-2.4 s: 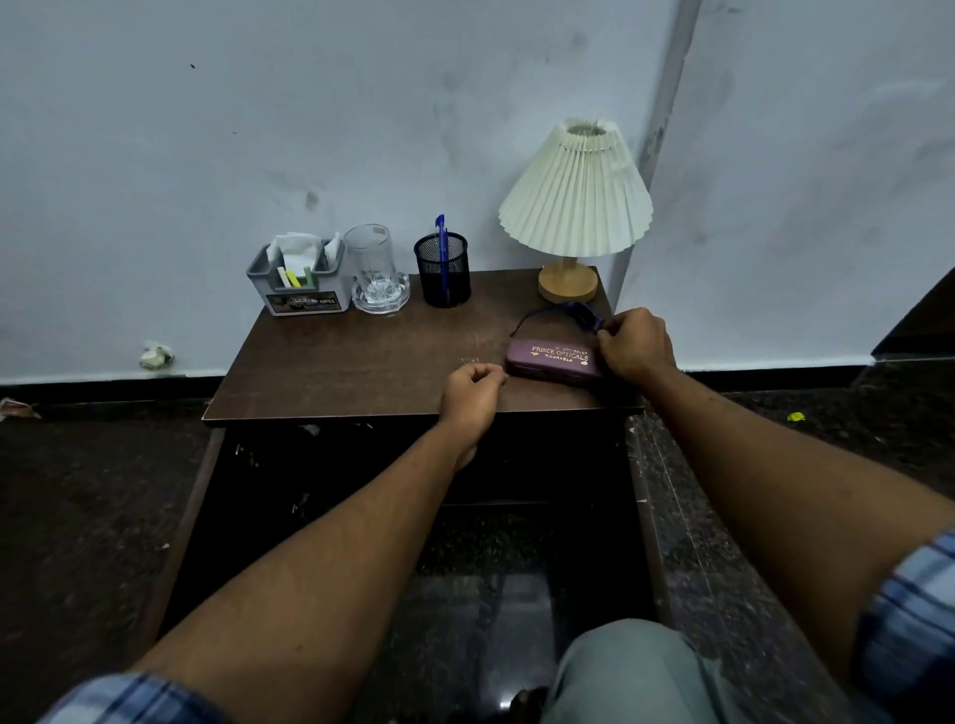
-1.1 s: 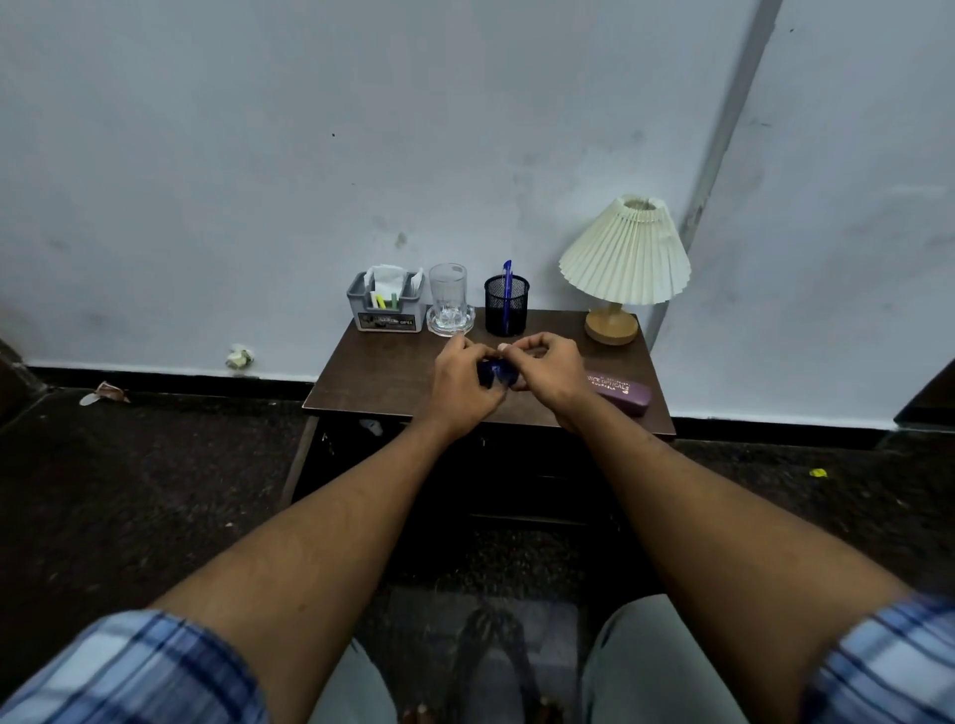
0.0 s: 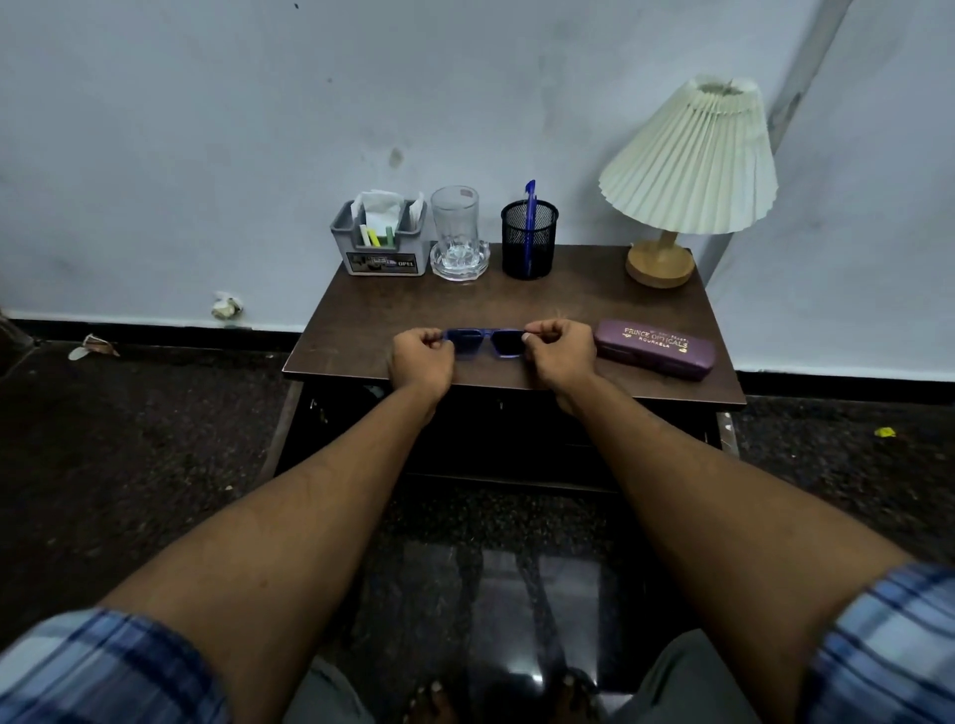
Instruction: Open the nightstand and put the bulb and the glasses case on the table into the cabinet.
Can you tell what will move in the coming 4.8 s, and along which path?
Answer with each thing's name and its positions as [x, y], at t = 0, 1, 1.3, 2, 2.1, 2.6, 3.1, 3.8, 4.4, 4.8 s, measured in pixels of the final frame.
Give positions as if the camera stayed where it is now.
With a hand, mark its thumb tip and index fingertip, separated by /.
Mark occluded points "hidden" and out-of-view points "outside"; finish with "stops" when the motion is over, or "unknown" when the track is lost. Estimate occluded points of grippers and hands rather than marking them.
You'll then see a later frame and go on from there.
blue sunglasses: [486, 342] [483, 340] [483, 340] [483, 340] [483, 340] [483, 340] [477, 338] [479, 328] [473, 420] [479, 419]
maroon glasses case: [655, 348] [645, 340] [648, 341] [482, 394] [465, 408] [476, 415] [482, 411] [479, 408] stops
left hand: [446, 346]/[448, 341] [617, 375]/[595, 325] [628, 368]/[608, 323] [495, 415]/[459, 377] [476, 426]/[446, 388] [473, 454]/[435, 375] [472, 451]/[436, 369] [464, 452]/[431, 364] [464, 461]/[433, 370] [469, 454]/[441, 372]
right hand: [526, 337]/[526, 334] [634, 363]/[654, 313] [645, 365]/[657, 328] [497, 413]/[495, 377] [483, 424]/[481, 386] [482, 380]/[486, 372] [486, 330]/[491, 306] [493, 335]/[490, 326] [493, 421]/[487, 405] [495, 423]/[491, 395]

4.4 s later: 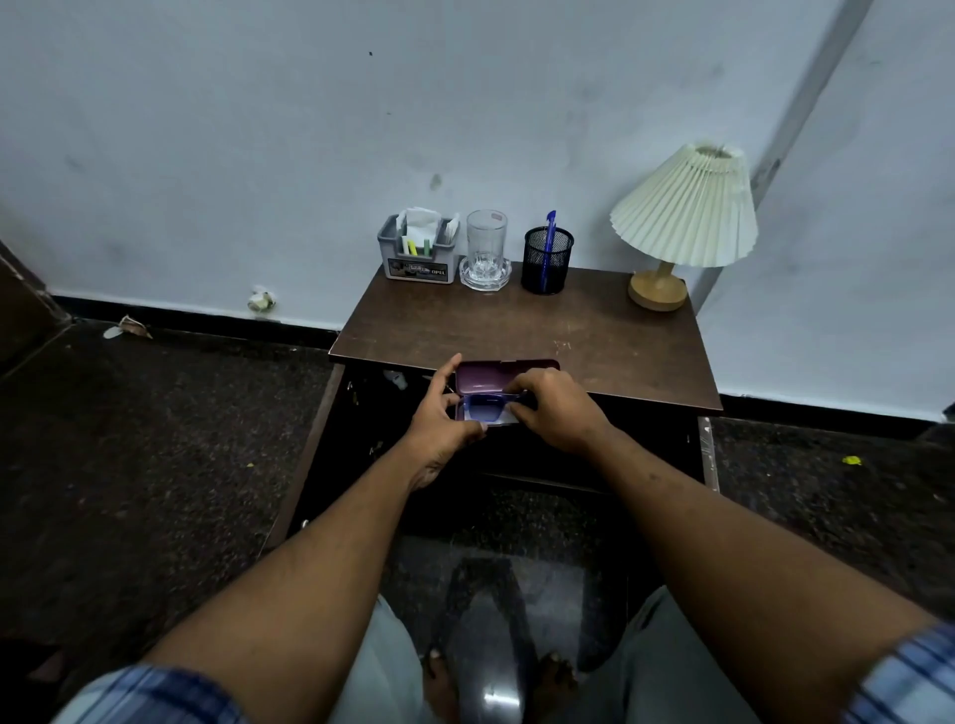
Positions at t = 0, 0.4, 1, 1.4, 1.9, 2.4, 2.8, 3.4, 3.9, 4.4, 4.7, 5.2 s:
maroon glasses case: [501, 384] [500, 386] [508, 402] [511, 401] [517, 405] [536, 424] [551, 441] hidden hidden hidden hidden [601, 427]
dark wooden cabinet door: [321, 455] [321, 455] [321, 455] [321, 455] [321, 455] [321, 455] [321, 455] [321, 455] [321, 455] [321, 455] [321, 455] [325, 490]
dark wooden cabinet door: [704, 455] [704, 455] [704, 455] [704, 455] [704, 455] [704, 455] [704, 455] [704, 455] [704, 455] [704, 455] [704, 455] [694, 569]
left hand: [486, 436]/[464, 360] [491, 430]/[471, 362] [495, 418]/[487, 391] [491, 403]/[492, 390] [491, 402]/[490, 391] [501, 407]/[490, 406] [523, 440]/[510, 429] [561, 429]/[544, 422] [566, 421]/[566, 418] [531, 439]/[519, 426] [480, 429]/[481, 421] [333, 461]/[293, 450]
right hand: [512, 405]/[507, 392] [513, 407]/[511, 385] [550, 373]/[551, 384] [544, 389]/[547, 384] [548, 395]/[553, 395] [560, 413]/[566, 424] [582, 432]/[596, 444] [603, 417]/[609, 434] [620, 416]/[623, 413] [594, 423]/[607, 436] [597, 438]/[605, 449] [649, 498]/[717, 467]

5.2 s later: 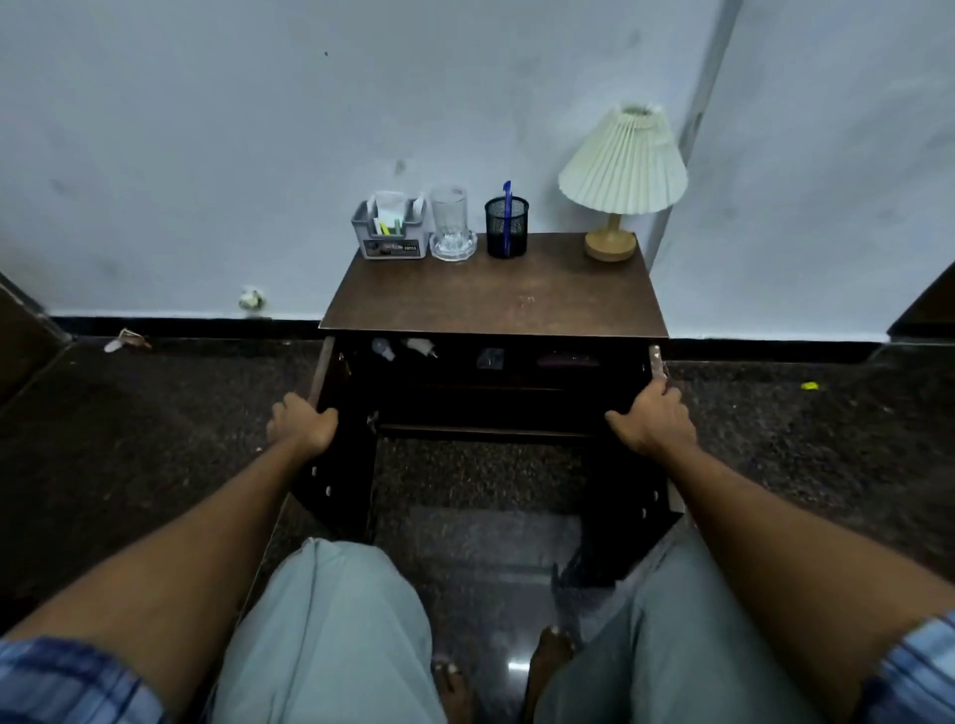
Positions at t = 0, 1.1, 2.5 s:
dark wooden cabinet door: [328, 445] [384, 428] [408, 386]
dark wooden cabinet door: [645, 463] [595, 431] [580, 386]
left hand: [332, 412]/[296, 407] [383, 433]/[393, 449] [467, 361]/[465, 370]
right hand: [605, 412]/[662, 382] [574, 457]/[572, 473] [505, 369]/[505, 378]

